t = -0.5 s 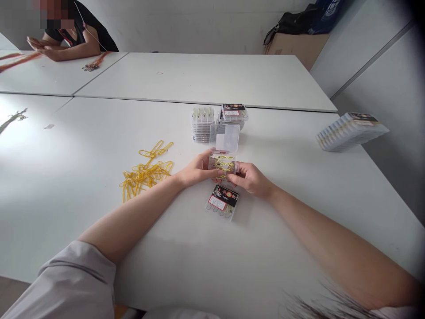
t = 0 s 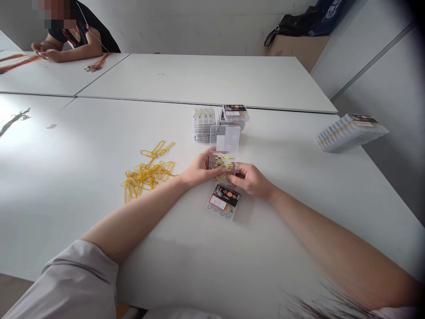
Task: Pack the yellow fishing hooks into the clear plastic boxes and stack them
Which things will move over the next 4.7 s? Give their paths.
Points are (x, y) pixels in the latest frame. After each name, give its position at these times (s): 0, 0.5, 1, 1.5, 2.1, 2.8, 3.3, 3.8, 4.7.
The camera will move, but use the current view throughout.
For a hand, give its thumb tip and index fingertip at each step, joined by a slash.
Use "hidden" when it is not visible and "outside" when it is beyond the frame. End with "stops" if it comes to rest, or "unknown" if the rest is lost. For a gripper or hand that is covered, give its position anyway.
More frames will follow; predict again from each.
clear plastic hook box with black label: (222, 166) (223, 166) (223, 166) (222, 166) (222, 167) (222, 169) (221, 168) (220, 160) (226, 153)
left hand: (230, 170)/(226, 156) (230, 170)/(223, 151) (229, 165)/(224, 151) (230, 164)/(222, 152) (227, 159)/(222, 154) (228, 158)/(219, 159) (222, 151)/(220, 158) (210, 144)/(219, 149) (214, 150)/(220, 146)
right hand: (226, 177)/(225, 177) (225, 178)/(228, 179) (225, 179)/(224, 178) (226, 179)/(227, 179) (225, 179)/(224, 179) (225, 180)/(228, 181) (225, 180)/(225, 180) (225, 176)/(222, 170) (235, 158)/(228, 159)

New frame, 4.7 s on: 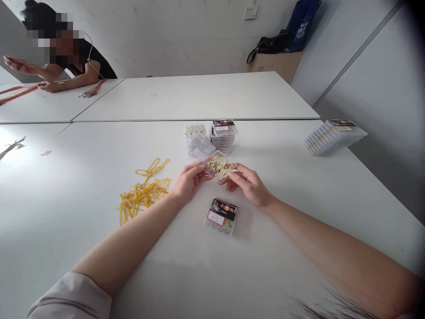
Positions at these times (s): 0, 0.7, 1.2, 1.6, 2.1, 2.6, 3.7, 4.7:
clear plastic hook box with black label: (220, 167) (228, 167) (228, 168) (227, 167) (228, 168) (229, 169) (232, 173) (225, 163)
left hand: (208, 165)/(214, 160) (216, 178)/(222, 174) (217, 178)/(222, 180) (217, 178)/(221, 178) (216, 179)/(221, 177) (217, 179)/(222, 177) (220, 185)/(225, 181) (216, 176)/(219, 178)
right hand: (229, 171)/(223, 173) (241, 165)/(239, 172) (239, 164)/(239, 172) (243, 160)/(239, 175) (239, 162)/(238, 176) (238, 163)/(239, 177) (229, 171)/(233, 173) (239, 161)/(236, 171)

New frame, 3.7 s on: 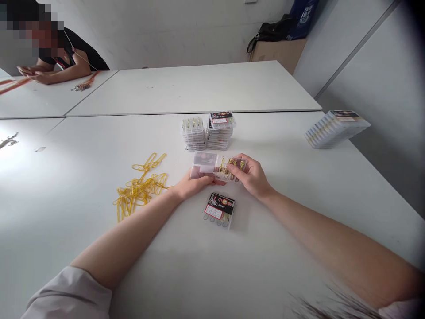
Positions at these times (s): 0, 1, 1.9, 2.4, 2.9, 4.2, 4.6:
clear plastic hook box with black label: (230, 167) (222, 157) (216, 170) (215, 170) (218, 163) stops
left hand: (217, 180)/(223, 176) (213, 171)/(217, 173) (207, 158)/(207, 160) (209, 159)/(207, 163) (189, 164)/(209, 165) (210, 164)/(214, 161) (212, 163)/(217, 161)
right hand: (226, 165)/(231, 167) (236, 155)/(234, 165) (221, 175)/(223, 179) (221, 178)/(223, 180) (227, 165)/(232, 173) (223, 167)/(229, 168) (222, 169)/(228, 172)

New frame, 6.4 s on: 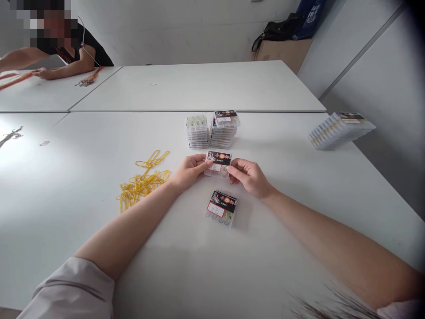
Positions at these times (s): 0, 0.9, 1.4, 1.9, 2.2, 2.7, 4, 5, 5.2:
left hand: (215, 161)/(222, 159) (223, 176)/(222, 162) (222, 177)/(222, 164) (222, 169)/(221, 166) (219, 164)/(220, 164) (213, 156)/(218, 163) (217, 165)/(219, 160) (216, 161)/(226, 168) (215, 160)/(224, 163)
right hand: (226, 167)/(230, 175) (229, 162)/(229, 168) (229, 162)/(229, 168) (226, 168)/(229, 173) (224, 171)/(229, 177) (228, 165)/(229, 170) (221, 176)/(226, 150) (220, 183)/(223, 151) (221, 181)/(223, 149)

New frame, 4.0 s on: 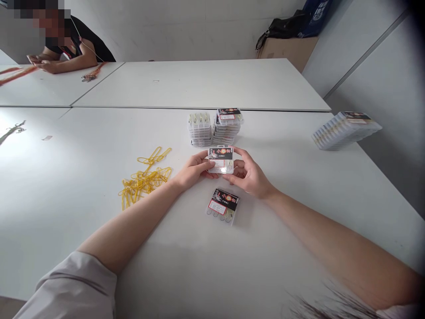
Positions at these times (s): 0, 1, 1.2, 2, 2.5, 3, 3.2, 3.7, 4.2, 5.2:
clear plastic hook box with black label: (220, 159) (222, 166) (224, 165) (222, 161) (222, 160) (222, 160) (222, 160) (221, 160) (232, 161) (223, 159)
left hand: (219, 162)/(221, 158) (219, 159)/(228, 166) (218, 157)/(226, 161) (214, 154)/(221, 155) (215, 155)/(220, 157) (215, 154)/(219, 157) (214, 154)/(219, 157) (212, 152)/(220, 156) (224, 175)/(233, 156) (224, 172)/(220, 152)

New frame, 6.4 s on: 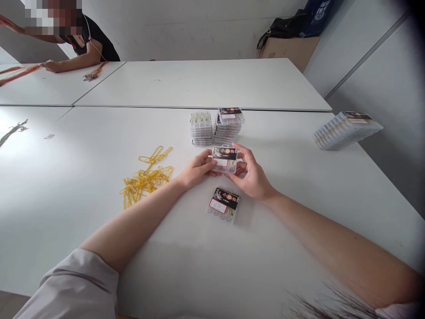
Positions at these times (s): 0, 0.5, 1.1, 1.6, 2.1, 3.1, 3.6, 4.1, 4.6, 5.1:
clear plastic hook box with black label: (224, 159) (227, 163) (220, 181) (221, 200) (218, 186) (226, 182) (226, 177) (226, 177) (227, 178) (224, 184)
clear plastic hook box with black label: (224, 205) (224, 205) (224, 205) (224, 205) (219, 197) (225, 193) (225, 188) (225, 188) (226, 189) (224, 195)
clear plastic hook box with black label: (201, 118) (201, 118) (201, 118) (201, 118) (201, 118) (201, 118) (201, 118) (201, 118) (202, 120) (217, 139)
left hand: (222, 161)/(220, 159) (223, 164)/(222, 162) (219, 156)/(222, 160) (220, 160)/(221, 160) (218, 160)/(221, 160) (219, 157)/(221, 158) (203, 150)/(205, 139) (198, 132)/(201, 116) (196, 130)/(201, 124) (210, 139)/(210, 141)
right hand: (223, 173)/(231, 145) (221, 176)/(227, 147) (218, 194)/(220, 165) (222, 220)/(220, 189) (226, 203)/(213, 173) (223, 198)/(227, 165) (225, 195)/(229, 162) (229, 187)/(231, 164) (224, 195)/(228, 164) (224, 200)/(224, 168)

